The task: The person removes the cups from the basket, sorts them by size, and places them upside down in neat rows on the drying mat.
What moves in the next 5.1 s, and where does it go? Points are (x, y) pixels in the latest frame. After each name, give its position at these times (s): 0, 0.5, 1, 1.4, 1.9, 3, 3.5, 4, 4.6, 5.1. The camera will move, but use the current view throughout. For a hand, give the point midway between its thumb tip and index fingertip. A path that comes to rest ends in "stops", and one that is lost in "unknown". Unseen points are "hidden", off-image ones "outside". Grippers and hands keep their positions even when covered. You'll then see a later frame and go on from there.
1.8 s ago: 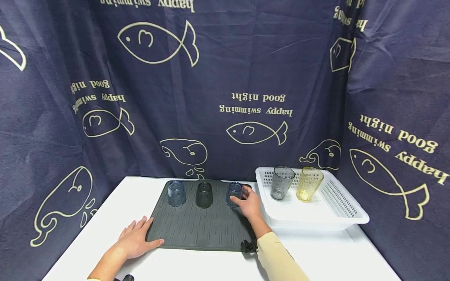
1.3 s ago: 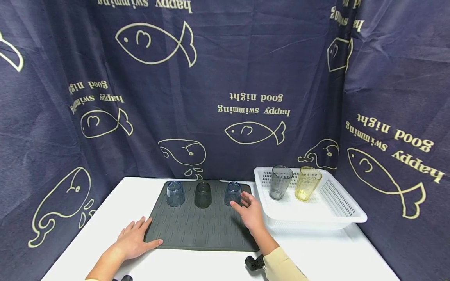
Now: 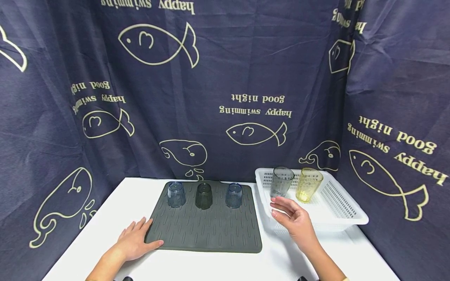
right hand: (276, 207) (301, 191) (313, 181) (316, 174) (318, 175) (318, 180) (312, 182) (311, 183) (311, 184) (312, 179)

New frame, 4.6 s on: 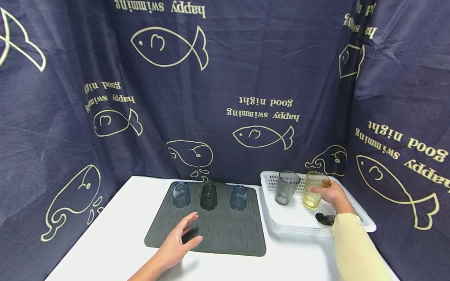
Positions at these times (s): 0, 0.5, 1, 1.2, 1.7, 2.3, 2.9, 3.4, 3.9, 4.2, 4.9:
tall yellow transparent cup: (315, 190) (316, 186) (311, 186) (304, 187) (286, 194) (264, 206) (251, 219) (246, 225) (245, 225) (246, 222) (241, 224)
left hand: (200, 226) (212, 221) (221, 219) (225, 218) (230, 218) (235, 217) (235, 218) (239, 224) (237, 224) (230, 222) (222, 224)
right hand: (316, 188) (318, 183) (312, 181) (305, 182) (285, 191) (264, 205) (249, 219) (246, 228) (246, 227) (252, 223) (258, 224)

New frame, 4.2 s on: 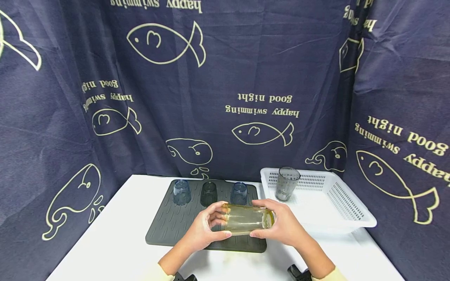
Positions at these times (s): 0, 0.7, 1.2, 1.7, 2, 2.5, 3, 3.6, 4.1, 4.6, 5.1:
tall yellow transparent cup: (245, 219) (241, 221) (237, 222) (231, 219) (225, 215) (217, 213) (210, 211) (206, 210) (202, 208) (198, 207) (194, 206)
left hand: (230, 219) (221, 222) (217, 222) (210, 218) (200, 221) (179, 222) (163, 227) (160, 229) (160, 229) unknown
right hand: (251, 219) (258, 220) (255, 223) (248, 220) (243, 216) (234, 214) (225, 209) (218, 206) (212, 200) (204, 196) (193, 196)

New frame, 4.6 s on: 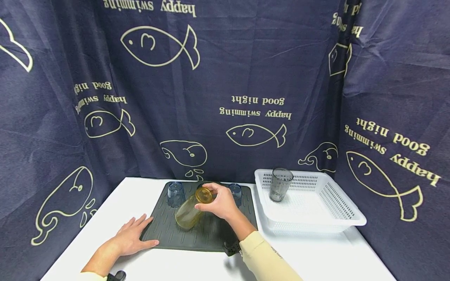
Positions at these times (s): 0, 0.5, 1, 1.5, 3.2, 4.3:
right hand: (198, 198) (188, 198) (184, 198) (182, 197) (180, 198) (188, 205)

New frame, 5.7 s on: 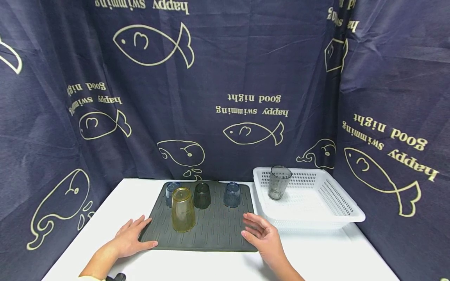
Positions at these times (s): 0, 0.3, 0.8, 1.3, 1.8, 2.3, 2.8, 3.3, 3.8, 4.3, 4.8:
left hand: (152, 233) (153, 232) (152, 233) (153, 232) (153, 233) (153, 232) (153, 233) (154, 233) (163, 240) (181, 247) (198, 246)
right hand: (245, 224) (257, 221) (275, 203) (290, 180) (293, 170) (289, 169) (287, 170) (287, 171) (284, 174) (281, 178) (280, 177)

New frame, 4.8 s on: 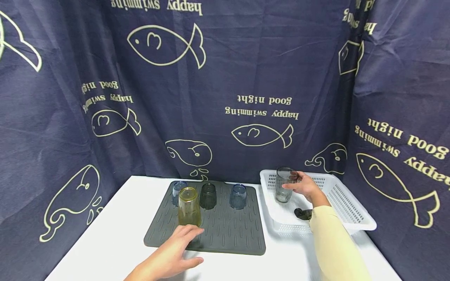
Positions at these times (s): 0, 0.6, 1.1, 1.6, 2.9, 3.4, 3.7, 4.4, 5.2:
tall gray transparent cup: (285, 184) (289, 181) (287, 183) (285, 184) (254, 218) (245, 228) (243, 229) (242, 228) (241, 233)
left hand: (204, 247) (212, 239) (216, 232) (222, 226) (235, 224) (239, 226) (241, 228) (234, 227) (222, 230)
right hand: (288, 180) (291, 176) (290, 177) (287, 177) (252, 220) (245, 230) (245, 233) (248, 229) (258, 228)

